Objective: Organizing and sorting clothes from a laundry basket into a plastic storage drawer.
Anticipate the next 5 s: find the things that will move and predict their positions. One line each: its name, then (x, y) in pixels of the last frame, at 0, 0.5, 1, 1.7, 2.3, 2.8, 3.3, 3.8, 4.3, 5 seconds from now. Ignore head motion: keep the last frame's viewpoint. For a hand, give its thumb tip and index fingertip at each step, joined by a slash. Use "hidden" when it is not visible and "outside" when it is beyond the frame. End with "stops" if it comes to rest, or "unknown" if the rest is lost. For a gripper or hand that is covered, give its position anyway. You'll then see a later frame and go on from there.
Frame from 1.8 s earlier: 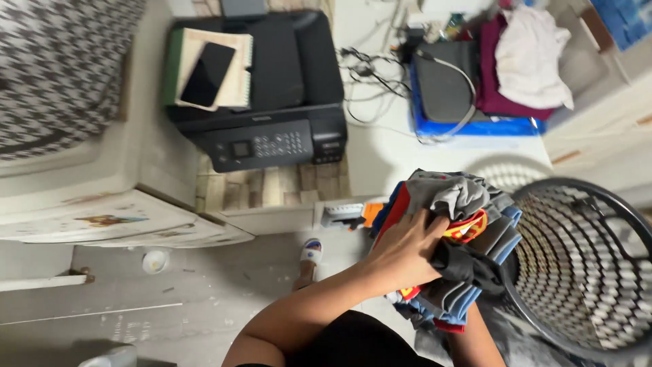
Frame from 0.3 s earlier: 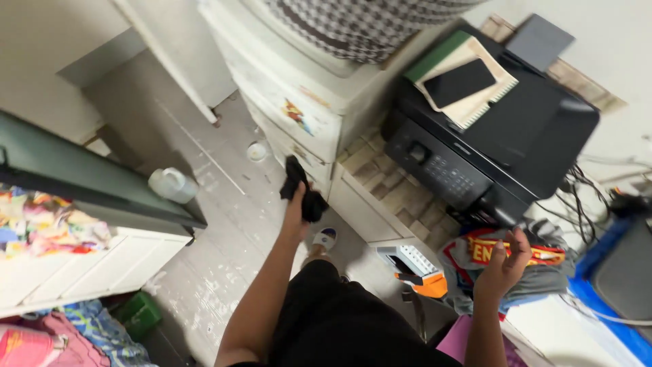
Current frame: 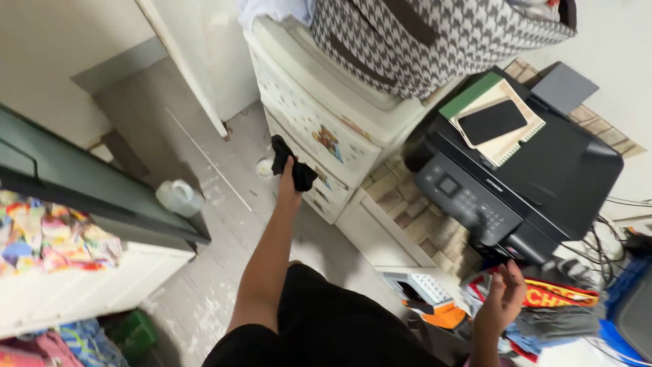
black socks: (292, 166) (316, 132) (268, 185) (203, 133) (248, 19) (295, 45) hidden hidden hidden hidden
white plastic drawer: (311, 133) (327, 126) (303, 128) (299, 126) (308, 126) stops
bunch of black garments: hidden hidden (299, 92) (299, 92) (309, 103) (381, 139) (357, 151) (344, 152) (319, 149) (308, 92)
navy briefs with blue waistband: hidden hidden (325, 57) (325, 57) (325, 57) (325, 57) (325, 57) (339, 83) (317, 63) outside
left hand: (290, 157)/(298, 155) (321, 126)/(320, 135) (275, 176)/(285, 176) (213, 134)/(203, 126) (249, 32)/(242, 5) (289, 59)/(292, 25) (308, 139)/(311, 136) (336, 111)/(342, 99) (311, 90)/(324, 88) (243, 20)/(263, 10)
right hand: (497, 276)/(510, 264) (387, 259)/(405, 253) (310, 224)/(327, 204) (297, 193)/(310, 178) (317, 119)/(324, 103) (399, 154)/(401, 137) (381, 166)/(387, 163) (372, 168)/(377, 162) (340, 164)/(338, 153) (241, 84)/(284, 50)

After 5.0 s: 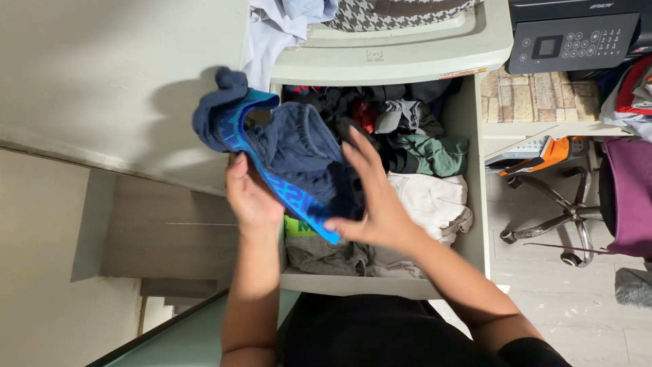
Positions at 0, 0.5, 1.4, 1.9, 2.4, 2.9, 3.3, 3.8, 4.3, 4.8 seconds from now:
bunch of black garments: (351, 150) (311, 115) stops
navy briefs with blue waistband: (290, 158) (384, 184) (485, 219) (416, 213) (411, 203) (339, 163) (343, 130) (328, 123) (282, 104) (285, 154)
dark green briefs: (433, 155) (433, 155) (433, 155) (433, 155) (433, 155) (433, 155) (408, 160) (437, 141) (474, 166) (449, 204)
left hand: (243, 161)/(244, 126) (309, 173)/(274, 137) (375, 240)/(388, 184) (350, 206)/(343, 191) (396, 246)/(402, 188) (332, 171)/(329, 154) (333, 118)/(333, 114) (308, 110)/(311, 101) (256, 121)/(247, 97) (264, 163)/(260, 158)
right hand: (325, 228)/(339, 152) (474, 207)/(467, 194) (612, 243)/(618, 242) (495, 220)/(502, 200) (430, 231)/(429, 185) (409, 186)/(412, 148) (415, 183)/(409, 161) (453, 158)/(455, 141) (531, 166)/(518, 139) (491, 207)/(502, 181)

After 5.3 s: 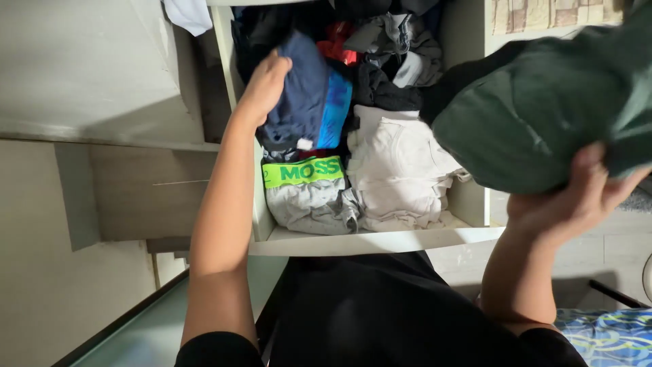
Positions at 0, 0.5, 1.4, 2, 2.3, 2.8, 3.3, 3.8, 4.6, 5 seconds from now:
navy briefs with blue waistband: (308, 97) (237, 57) (210, 113) (272, 151) (284, 141) (303, 160) stops
dark green briefs: (540, 112) (316, 179) (333, 200) stops
gray briefs: (395, 46) (395, 46) (396, 54) (468, 129) (471, 179) (447, 203) (446, 197) (485, 203) (523, 219) (561, 234)
small black garment: hidden hidden hidden hidden (411, 73) (411, 73) (281, 31) hidden hidden hidden
black briefs: hidden hidden (399, 91) (399, 91) (399, 91) (399, 91) (399, 91) (446, 65) (539, 203) (596, 175)
left hand: (286, 60)/(290, 60) (187, 35)/outside (171, 127)/(150, 97) (241, 175)/(215, 156) (308, 170)/(292, 155) (391, 95)/(402, 60) (288, 59)/(292, 23) (376, 83)/(388, 54) (472, 232)/(440, 216) (367, 205)/(373, 175)
right hand: (578, 156)/(635, 133) (317, 239)/(293, 211) (419, 54)/(421, 54) (494, 97)/(478, 114) (502, 173)/(468, 180) (464, 227)/(449, 223) (451, 230)/(433, 213) (482, 230)/(466, 223) (483, 244)/(464, 163) (553, 151)/(575, 126)

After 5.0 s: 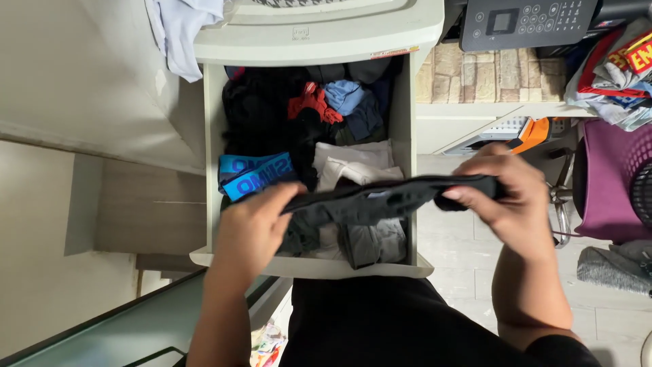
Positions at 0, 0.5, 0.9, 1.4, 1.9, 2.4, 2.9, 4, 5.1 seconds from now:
gray briefs: (375, 243) (375, 243) (375, 243) (375, 243) (375, 243) (356, 229) (349, 213) hidden hidden
black briefs: (372, 202) (370, 214) (360, 198) (367, 193) (282, 197) (210, 188) (205, 197) (340, 206) hidden
light blue briefs: (343, 97) (343, 97) (343, 97) (343, 97) (343, 97) (343, 97) (343, 97) (329, 95) (340, 204)
left hand: (296, 224)/(301, 199) (308, 268)/(310, 255) (311, 203)/(302, 172) (345, 222)/(342, 180) (256, 201)/(252, 180) (173, 215)/(164, 194) (194, 225)/(153, 191) (369, 253)/(375, 217) (329, 218)/(314, 169)
right hand: (449, 198)/(463, 179) (445, 258)/(447, 238) (418, 205)/(417, 165) (380, 222)/(376, 176) (351, 230)/(325, 201) (368, 262)/(364, 244) (381, 197)/(376, 187) (347, 115)/(341, 105) (378, 203)/(365, 186)

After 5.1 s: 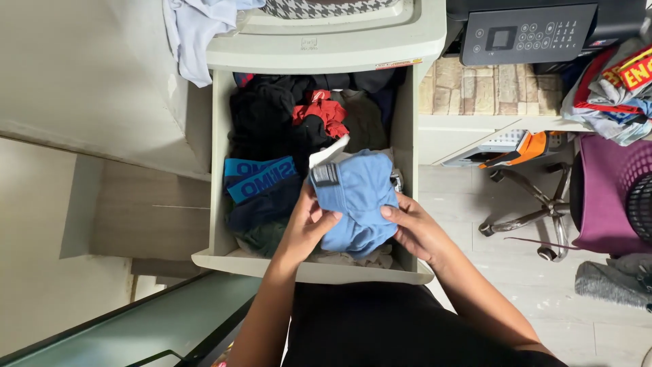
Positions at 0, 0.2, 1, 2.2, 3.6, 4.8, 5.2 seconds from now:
light blue briefs: (354, 202) (346, 212) (364, 211) (361, 217) stops
sage green briefs: (365, 120) (365, 120) (365, 120) hidden (350, 98) (220, 186) (231, 177)
sage green briefs: hidden hidden hidden hidden hidden (332, 122) (354, 131)
violet-blue briefs: hidden hidden hidden (346, 105) (381, 95) (380, 104) (417, 150)
left hand: (341, 217)/(326, 169) (322, 217)/(316, 185) (375, 212)/(378, 174) (385, 228)/(385, 196) (366, 110)/(338, 92) (208, 196)/(210, 178) (268, 224)/(258, 194)
right hand: (388, 204)/(373, 187) (372, 229)/(367, 201) (385, 260)/(382, 266) (344, 125)/(359, 100) (367, 98)/(372, 95) (373, 131)/(376, 115) (394, 170)/(390, 149)

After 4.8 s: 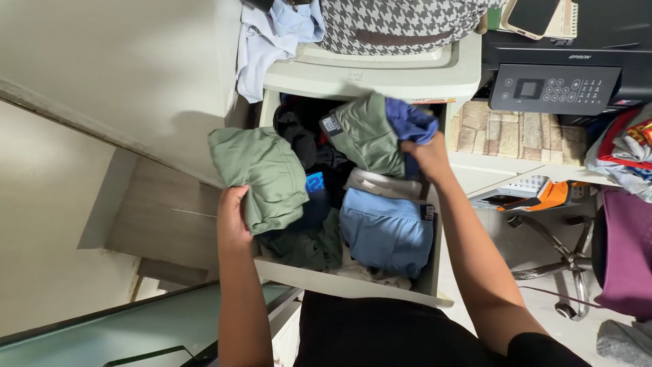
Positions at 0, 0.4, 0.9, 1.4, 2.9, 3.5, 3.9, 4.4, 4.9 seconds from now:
sage green briefs: (260, 175) (290, 158) (360, 203) (385, 213) (291, 170) (313, 210) stops
sage green briefs: (367, 133) (392, 139) (403, 166) (401, 166) (309, 127) (325, 174) stops
violet-blue briefs: (412, 122) (448, 165) (432, 220) (436, 227) (388, 216) (392, 207) (320, 161) (252, 150) (371, 185)
olive briefs: hidden hidden hidden hidden hidden hidden (332, 203) (293, 191) hidden
olive briefs: hidden hidden hidden hidden hidden hidden (383, 226) (416, 217) (406, 230)
left hand: (243, 186)/(247, 170) (303, 215)/(299, 185) (405, 238)/(402, 205) (364, 209)/(346, 196) (264, 177)/(259, 162) (401, 246)/(386, 198) (314, 206)/(320, 203) (261, 196)/(273, 184) (373, 227)/(362, 198)
right hand: (403, 146)/(406, 132) (424, 181)/(421, 162) (408, 235)/(400, 229) (410, 240)/(399, 229) (417, 226)/(403, 217) (407, 243)/(397, 223) (406, 232)/(400, 202) (463, 203)/(423, 195) (422, 222)/(399, 215)

